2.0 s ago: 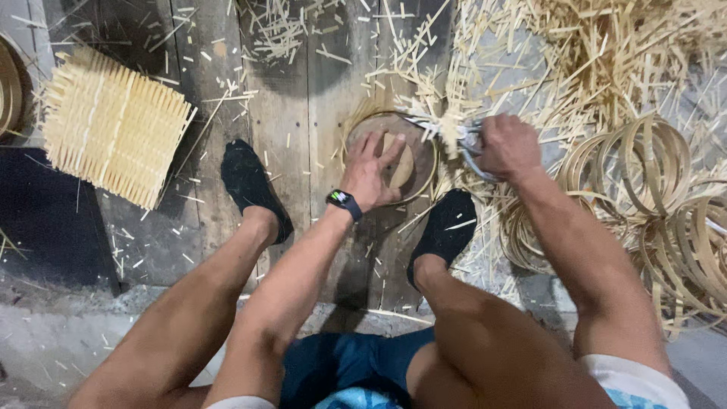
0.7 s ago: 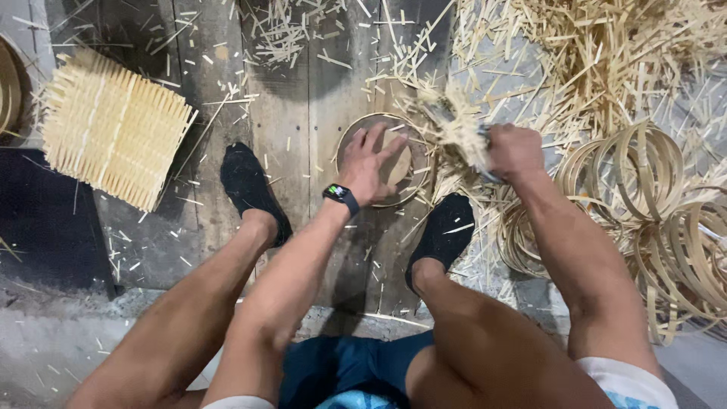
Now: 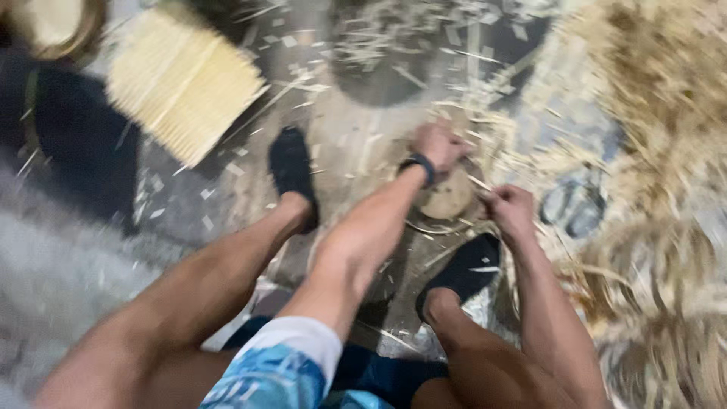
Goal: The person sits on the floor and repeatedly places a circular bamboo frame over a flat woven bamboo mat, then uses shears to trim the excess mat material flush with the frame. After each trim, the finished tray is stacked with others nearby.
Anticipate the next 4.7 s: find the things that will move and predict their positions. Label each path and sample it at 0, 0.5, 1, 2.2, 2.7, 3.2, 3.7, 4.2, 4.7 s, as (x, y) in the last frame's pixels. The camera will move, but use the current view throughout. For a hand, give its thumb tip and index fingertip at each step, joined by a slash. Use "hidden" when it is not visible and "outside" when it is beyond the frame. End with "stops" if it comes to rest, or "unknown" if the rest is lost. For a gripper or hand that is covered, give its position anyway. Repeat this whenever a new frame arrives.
round wooden mold with knob: (443, 187) (441, 195) (452, 161) (550, 204) (530, 193) (525, 188) (527, 195) (452, 181) (446, 157)
round woven bamboo tray: (441, 187) (440, 196) (453, 162) (414, 155) (462, 123) hidden hidden hidden hidden
woven bamboo mat shaped into a tray: (184, 82) (184, 82) (184, 82) (184, 82) (184, 82) (184, 82) (184, 82) (186, 79) (285, 8)
left hand: (469, 149)/(459, 145) (415, 170)/(409, 167) (420, 191)/(424, 193) (379, 128)/(371, 122) (427, 170)/(445, 154) outside outside (217, 113)/(214, 103) (288, 76)/(292, 76)
right hand: (481, 190)/(485, 198) (480, 207)/(482, 206) (477, 199)/(479, 199) (573, 196)/(577, 191) (513, 193)/(564, 166) (504, 190)/(560, 162) (524, 187)/(569, 173) (492, 183)/(484, 177) (495, 178)/(486, 178)

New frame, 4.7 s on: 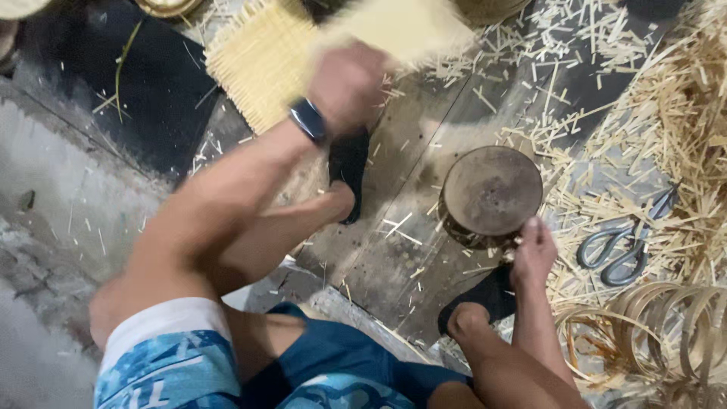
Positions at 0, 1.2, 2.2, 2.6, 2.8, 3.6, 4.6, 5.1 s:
woven bamboo mat shaped into a tray: (392, 28) (482, 192) (513, 205) (513, 205) (513, 205) (513, 205) (513, 205) (530, 188)
bamboo rim hoop: hidden hidden (661, 208) (560, 217) (547, 200) (496, 197) (493, 197) (508, 202)
left hand: (374, 88)/(378, 88) (440, 178)/(425, 157) (556, 158)/(558, 178) (512, 144)/(494, 165) (493, 135)/(481, 159) (453, 177)/(451, 169) (450, 175)/(447, 168) (518, 163)/(522, 154)
right hand: (538, 220)/(526, 219) (631, 274)/(654, 278) outside (670, 225)/(617, 240) (652, 227)/(606, 236) (546, 217)/(550, 214) (541, 215)/(544, 213) (460, 227)/(482, 192)

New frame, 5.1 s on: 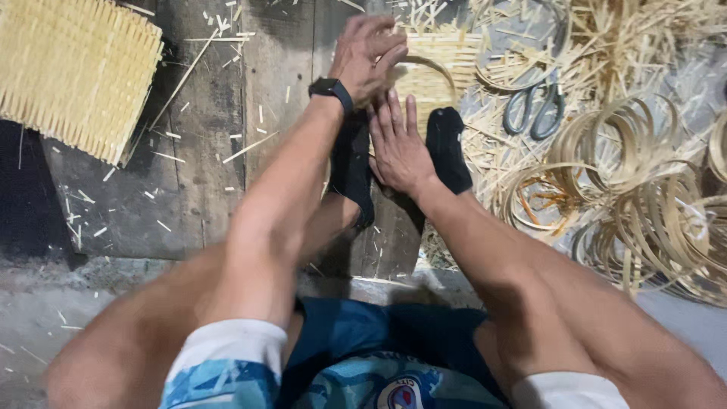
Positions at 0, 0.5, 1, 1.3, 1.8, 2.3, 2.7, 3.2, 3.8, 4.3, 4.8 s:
large metal shears: (538, 97) (538, 97) (538, 97) (538, 97) (538, 97) (534, 81) (526, 94) (470, 132) (451, 105) (455, 107) (450, 101)
round wooden mold with knob: hidden hidden hidden (415, 62) (379, 91) (403, 95) (393, 104) (400, 106) (399, 107) stops
woven bamboo mat shaped into a tray: (418, 82) (400, 77) (398, 92) (435, 57) (405, 91) (417, 83) (403, 98) (409, 100) (411, 102) stops
bamboo rim hoop: (409, 105) (399, 97) (395, 103) (422, 57) (383, 94) (405, 95) (394, 104) (400, 106) (400, 107) stops
thin bamboo hoop: (519, 43) (519, 43) (519, 43) (519, 43) (503, 44) hidden hidden hidden hidden hidden hidden
left hand: (401, 56)/(401, 42) (397, 43)/(394, 45) (388, 40)/(383, 43) (404, 74)/(393, 54) (389, 129)/(361, 88) (426, 132)/(416, 72) (421, 142)/(403, 79) (427, 134)/(413, 79) (413, 145)/(421, 88) (420, 135)/(396, 74) (420, 148)/(428, 83)
right hand: (374, 154)/(379, 107) (402, 70)/(403, 61) (440, 31)/(432, 42) (609, 95)/(609, 93) (493, 101)/(496, 87) (521, 111)/(543, 99) (512, 125)/(536, 112) (472, 149)/(498, 134) (471, 119)/(495, 110) (470, 119)/(492, 104) (474, 112)/(493, 104)

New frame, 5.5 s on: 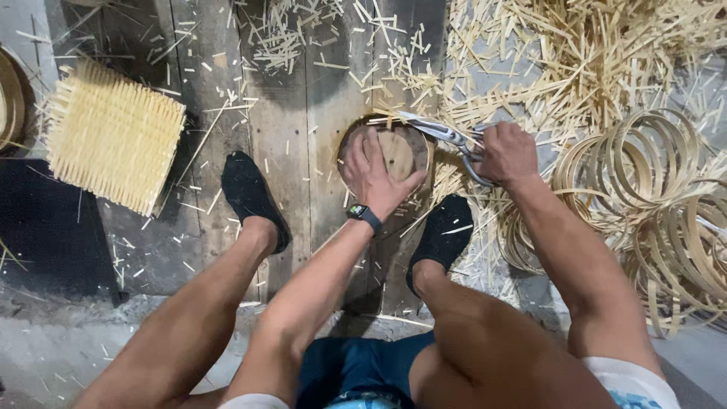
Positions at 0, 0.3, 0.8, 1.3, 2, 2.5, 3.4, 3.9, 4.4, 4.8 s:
large metal shears: (454, 139) (456, 137) (461, 137) (453, 137) (449, 138) (483, 126) (537, 111) stops
round wooden mold with knob: (386, 157) (387, 158) (384, 160) (379, 159) (378, 161) (381, 162) (395, 169) (396, 169) (396, 152) (414, 159)
woven bamboo mat shaped into a tray: (386, 157) (387, 158) (384, 160) (379, 159) (378, 161) (381, 162) (394, 168) (395, 169) (395, 152) (402, 145)
bamboo rim hoop: (386, 157) (387, 158) (384, 160) (379, 159) (378, 161) (381, 162) (394, 168) (395, 169) (395, 152) (402, 145)
left hand: (417, 176)/(380, 126) (410, 182)/(388, 125) (391, 198)/(405, 138) (410, 190)/(394, 131) (395, 201)/(401, 142) (385, 201)/(413, 154) (397, 121)/(390, 120) (358, 158)/(353, 160) (377, 183)/(381, 180) (383, 186)/(377, 166)
right hand: (466, 153)/(490, 138) (467, 148)/(486, 135) (473, 151)/(493, 136) (463, 150)/(486, 135) (466, 148)/(480, 135) (476, 136)/(495, 129) (430, 152)/(436, 153) (437, 173)/(439, 177) (427, 175)/(427, 181) (426, 174)/(444, 157)

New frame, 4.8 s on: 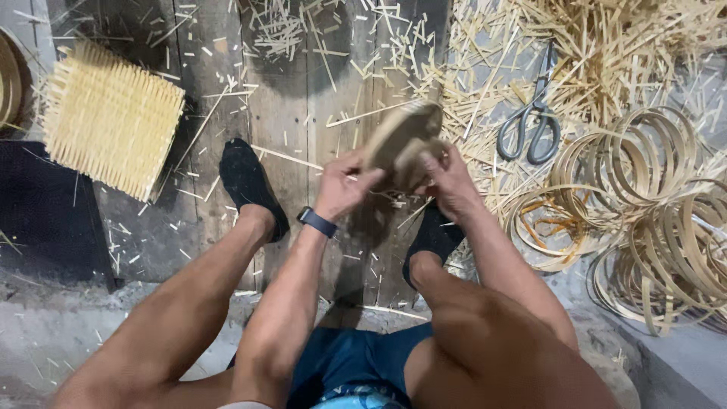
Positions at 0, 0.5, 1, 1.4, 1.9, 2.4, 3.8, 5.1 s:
round wooden mold with knob: (409, 150) (411, 171) (499, 153) (493, 161) (488, 159) (490, 159) (507, 176) (381, 143)
woven bamboo mat shaped into a tray: (398, 136) (365, 159) (370, 132) (399, 68) hidden hidden hidden hidden
bamboo rim hoop: (398, 136) (365, 159) (370, 132) (399, 68) hidden hidden hidden hidden
left hand: (379, 177)/(372, 158) (326, 132)/(337, 137) (332, 175)/(336, 157) (336, 121)/(355, 108) unknown
right hand: (422, 164)/(439, 149) (423, 196)/(433, 150) (514, 177)/(511, 142) (511, 178)/(515, 141) (505, 175)/(508, 145) (507, 182)/(516, 150) (519, 179)/(531, 156) (439, 172)/(432, 169)

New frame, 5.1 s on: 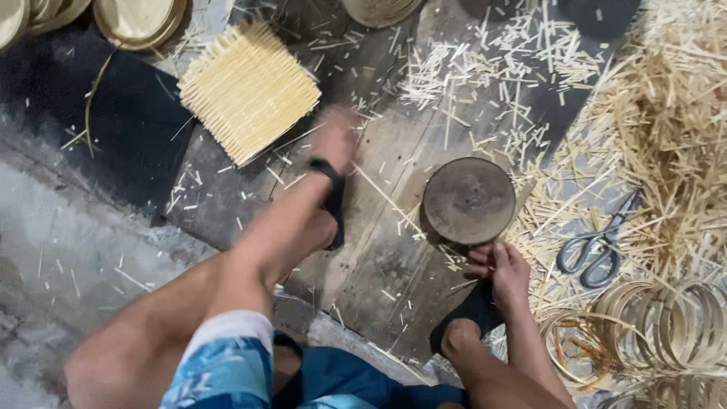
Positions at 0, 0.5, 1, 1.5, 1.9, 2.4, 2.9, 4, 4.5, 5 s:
square woven bamboo mat: (249, 92) (288, 109) (386, 141) (482, 178) (473, 199) (482, 202) (485, 214) stops
square woven bamboo mat: hidden hidden (347, 109) (378, 148) stops
bamboo rim hoop: hidden hidden hidden hidden hidden hidden (662, 326) (606, 342) (540, 329) (535, 241)
left hand: (350, 146)/(351, 125) (307, 150)/(303, 150) (362, 126)/(360, 122) (437, 219)/(447, 215) (418, 191)/(413, 178) (412, 194)/(404, 182) (391, 167)/(380, 151) (619, 277)/(613, 285) (548, 194)/(524, 247) (502, 167)/(501, 182)
right hand: (497, 245)/(488, 241) (498, 261)/(492, 256) (503, 255)/(492, 252) (524, 242)/(508, 238) (490, 231)/(501, 232) (526, 241)/(539, 238) (650, 339)/(650, 333) (653, 327)/(673, 311) (538, 259)/(545, 243) (645, 239)/(606, 246)

